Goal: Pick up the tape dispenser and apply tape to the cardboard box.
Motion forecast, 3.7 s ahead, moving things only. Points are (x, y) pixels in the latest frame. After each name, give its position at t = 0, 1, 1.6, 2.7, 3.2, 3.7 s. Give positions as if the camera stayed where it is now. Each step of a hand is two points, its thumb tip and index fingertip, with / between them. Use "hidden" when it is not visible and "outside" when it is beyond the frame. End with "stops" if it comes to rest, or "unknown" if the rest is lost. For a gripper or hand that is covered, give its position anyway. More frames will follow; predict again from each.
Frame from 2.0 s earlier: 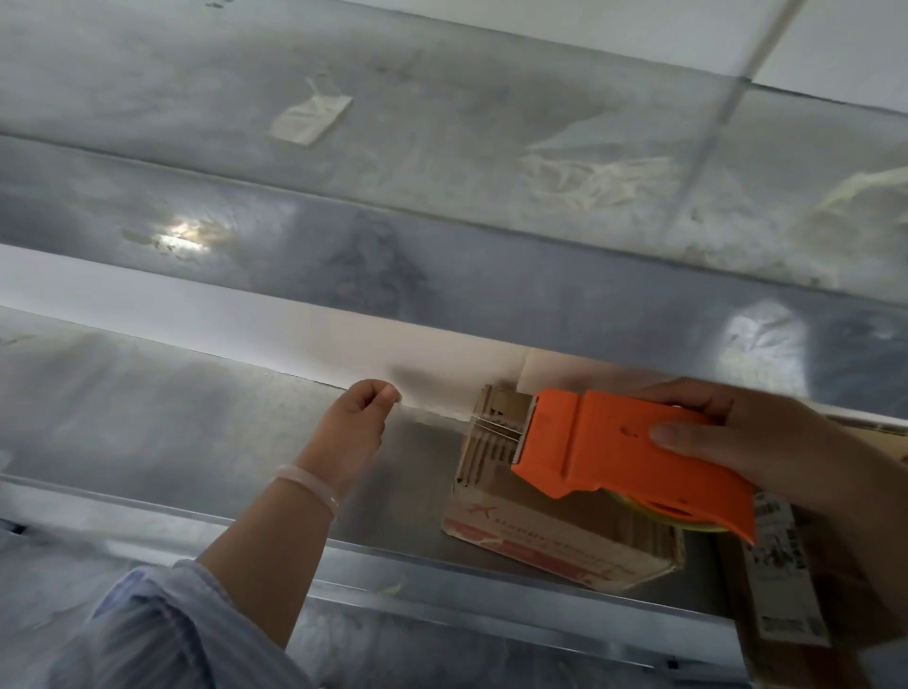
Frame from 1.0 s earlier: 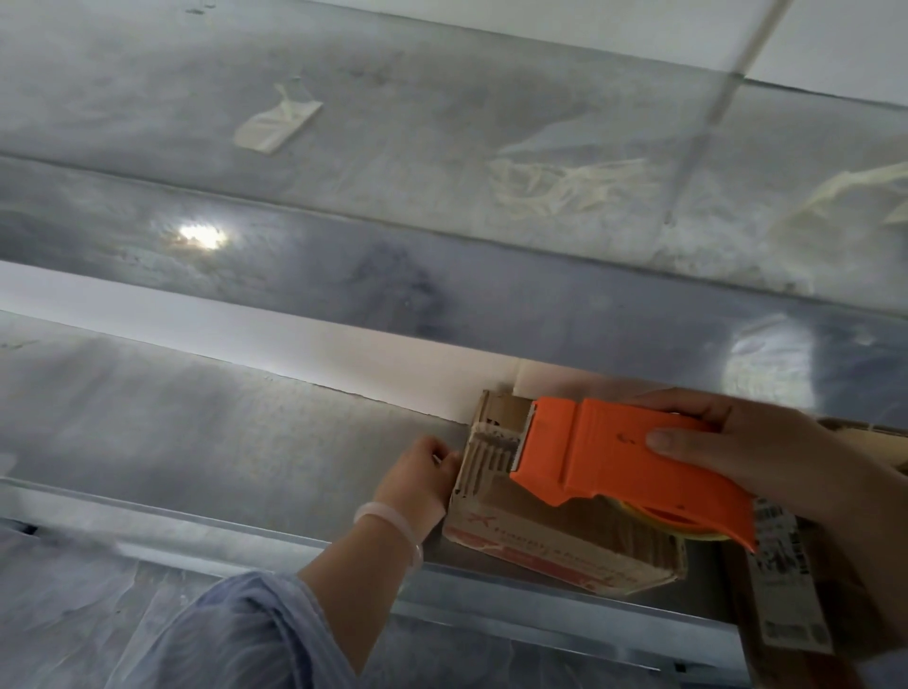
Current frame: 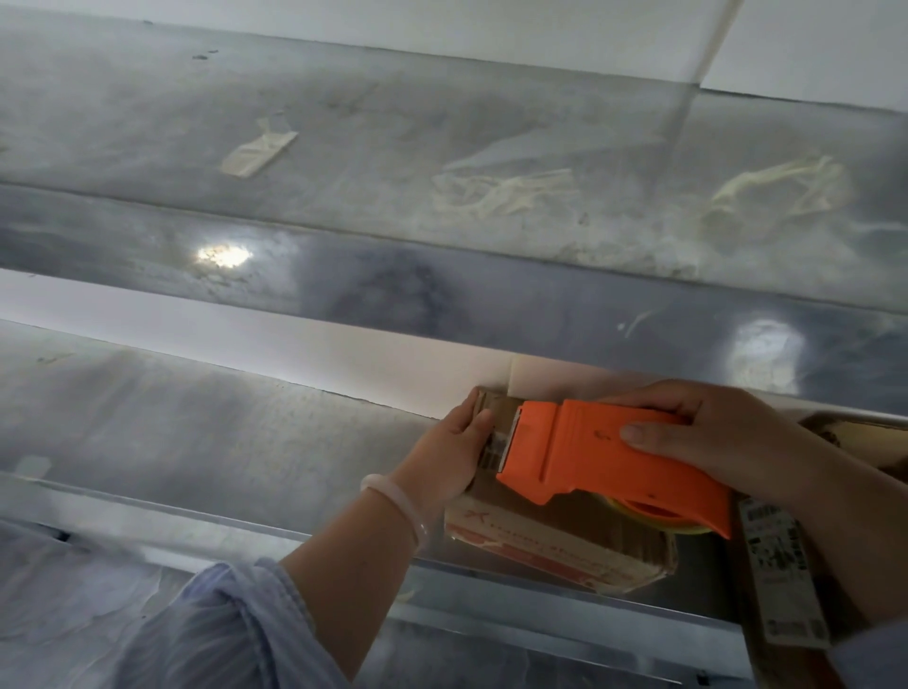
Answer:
orange tape dispenser: (613, 462) (619, 470) (626, 477) (626, 484) (653, 485) (679, 482)
small closed cardboard box: (550, 511) (561, 523) (567, 525) (562, 533) (560, 530) (524, 513)
left hand: (490, 402)/(503, 392) (511, 531)/(521, 409) (502, 526)/(516, 419) (520, 550)/(520, 397) (512, 540)/(525, 404) (470, 557)/(480, 409)
right hand: (622, 430)/(598, 390) (626, 436)/(589, 396) (619, 430)/(607, 423) (662, 490)/(596, 440) (700, 507)/(629, 444) (681, 482)/(653, 444)

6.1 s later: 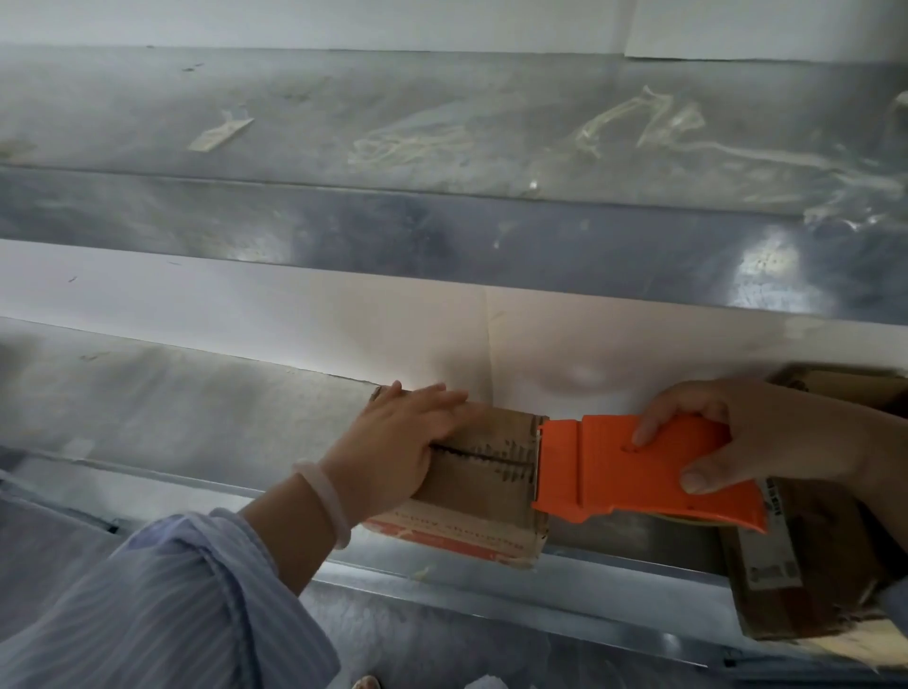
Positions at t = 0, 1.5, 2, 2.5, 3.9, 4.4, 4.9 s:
orange tape dispenser: (647, 469) (706, 487) (685, 500) (667, 510) (627, 506) (626, 489) (626, 498)
left hand: (435, 423)/(482, 392) (486, 522)/(495, 405) (486, 525)/(496, 407) (487, 526)/(498, 410) (487, 528)/(498, 408) (486, 525)/(499, 406) (484, 535)/(495, 404)
right hand: (655, 498)/(599, 445) (780, 524)/(687, 460) unknown

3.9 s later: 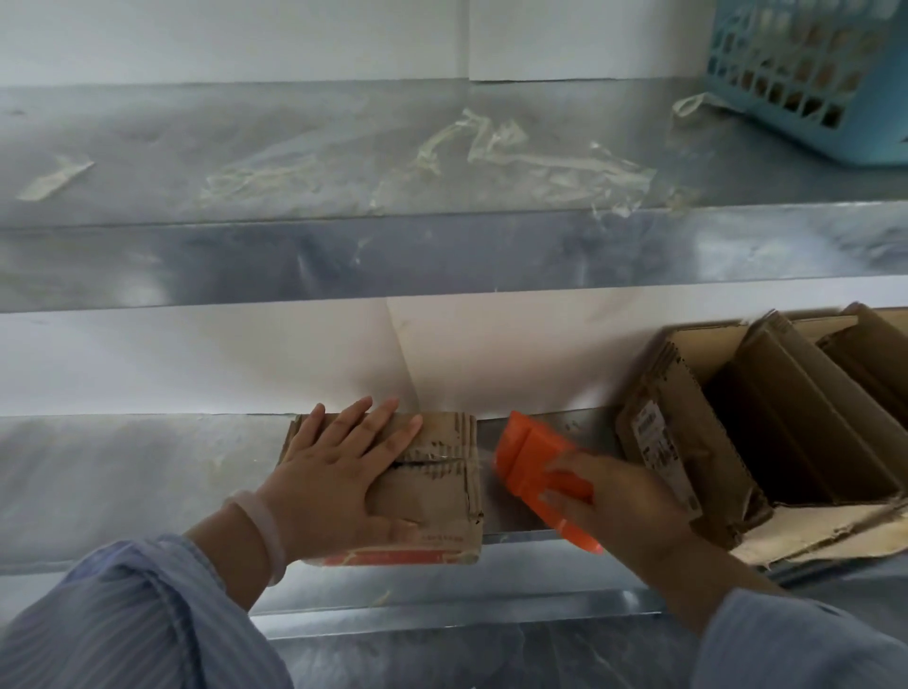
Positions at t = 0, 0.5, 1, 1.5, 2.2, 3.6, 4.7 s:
orange tape dispenser: (550, 479) (551, 465) (551, 472) (549, 456) stops
left hand: (423, 530)/(419, 413) (423, 527)/(420, 411) (420, 536)/(415, 409) (422, 530)/(417, 412) (418, 534)/(416, 409) (291, 423)/(298, 404) (346, 435)/(303, 394)
right hand: (540, 493)/(534, 463) (562, 502)/(546, 467) (558, 515)/(548, 434) (572, 483)/(540, 425) (533, 455)/(533, 428) (462, 420)/(447, 438) (386, 434)/(454, 400)

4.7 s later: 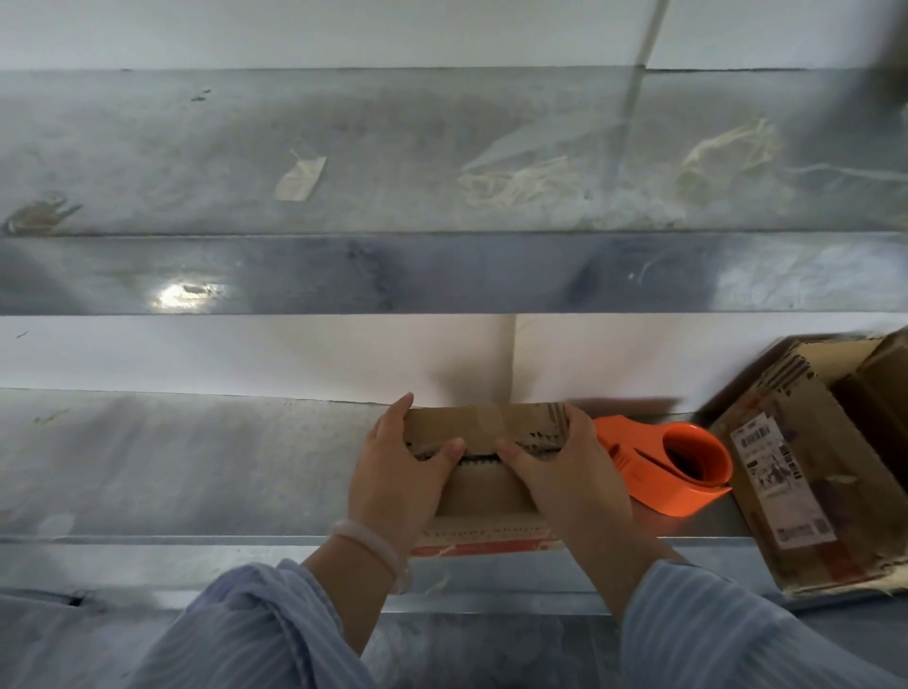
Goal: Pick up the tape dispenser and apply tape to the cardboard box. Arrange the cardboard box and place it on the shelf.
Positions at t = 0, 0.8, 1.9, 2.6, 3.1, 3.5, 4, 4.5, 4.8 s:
orange tape dispenser: (663, 463) (663, 463) (663, 463) (663, 463) (663, 463) (667, 458) (647, 457) (638, 480) (601, 503)
small closed cardboard box: (485, 476) (481, 478) (485, 475) (476, 475) (481, 484) (488, 476) (498, 472) (504, 475) (494, 478)
left hand: (459, 433)/(410, 388) (395, 412)/(382, 375) (421, 443)/(444, 445) (398, 439)/(337, 414) (524, 559)/(435, 459) (495, 548)/(455, 447) (501, 547)/(471, 443) (517, 525)/(470, 426) (612, 450)/(615, 404)
right hand: (500, 434)/(559, 401) (556, 415)/(567, 377) (552, 438)/(554, 400) (560, 429)/(548, 423) (533, 492)/(518, 461) (612, 465)/(625, 419) (651, 493)/(666, 479) (674, 523)/(676, 493) (639, 530)/(636, 497)

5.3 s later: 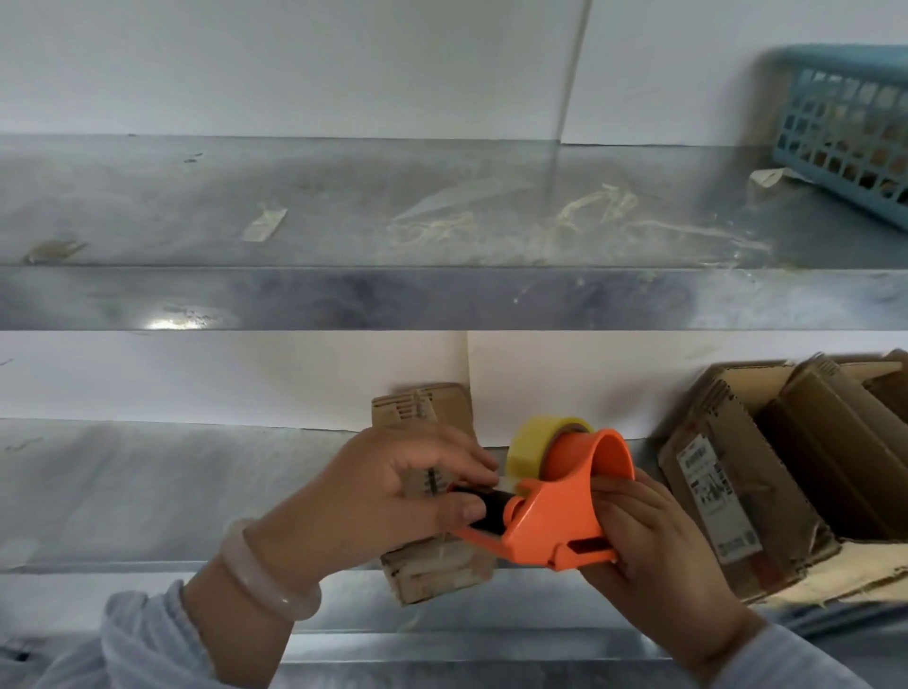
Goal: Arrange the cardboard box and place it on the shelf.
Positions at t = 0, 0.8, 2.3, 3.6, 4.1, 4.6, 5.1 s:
orange tape dispenser: (550, 500) (537, 501) (566, 471) (565, 441) (602, 462) (601, 480) (574, 490)
left hand: (489, 505)/(512, 467) (503, 466)/(516, 469) (535, 399)/(549, 434) (535, 399)/(533, 423) (562, 422)/(566, 437) (519, 394)/(549, 416) (531, 450)/(569, 440)
right hand: (564, 536)/(571, 506) (527, 544)/(554, 527) (542, 546)/(515, 477) (654, 438)/(553, 454) (664, 483)/(580, 455) (647, 539)/(615, 477) (593, 546)/(609, 492)

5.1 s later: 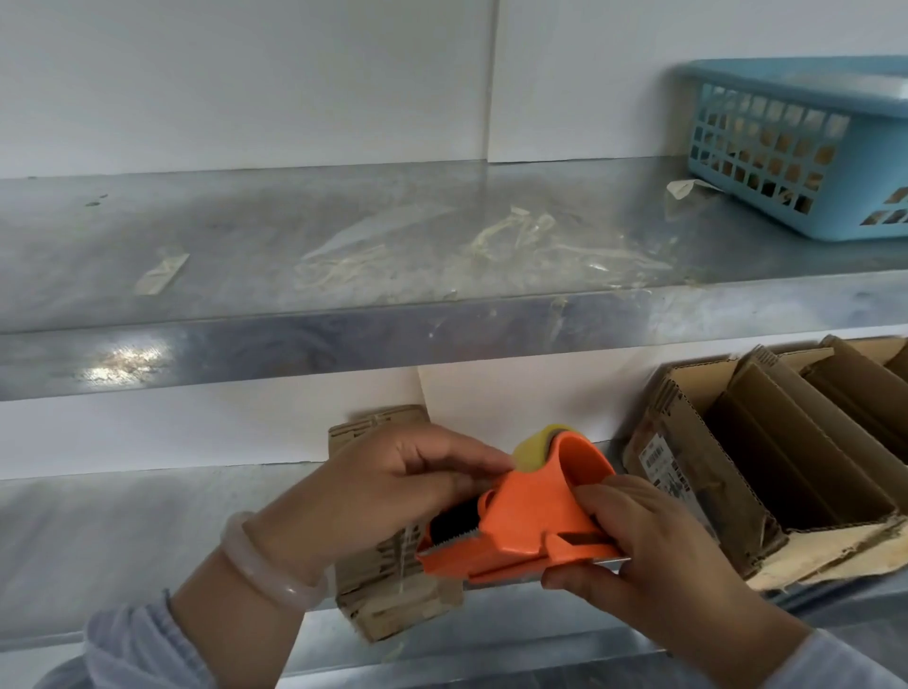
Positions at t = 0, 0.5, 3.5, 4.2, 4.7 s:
left hand: (478, 477)/(514, 464) (495, 464)/(512, 453) (322, 565)/(334, 565) (298, 595)/(301, 594) (325, 589)/(332, 593)
right hand: (542, 573)/(560, 510) (544, 597)/(569, 478) unknown

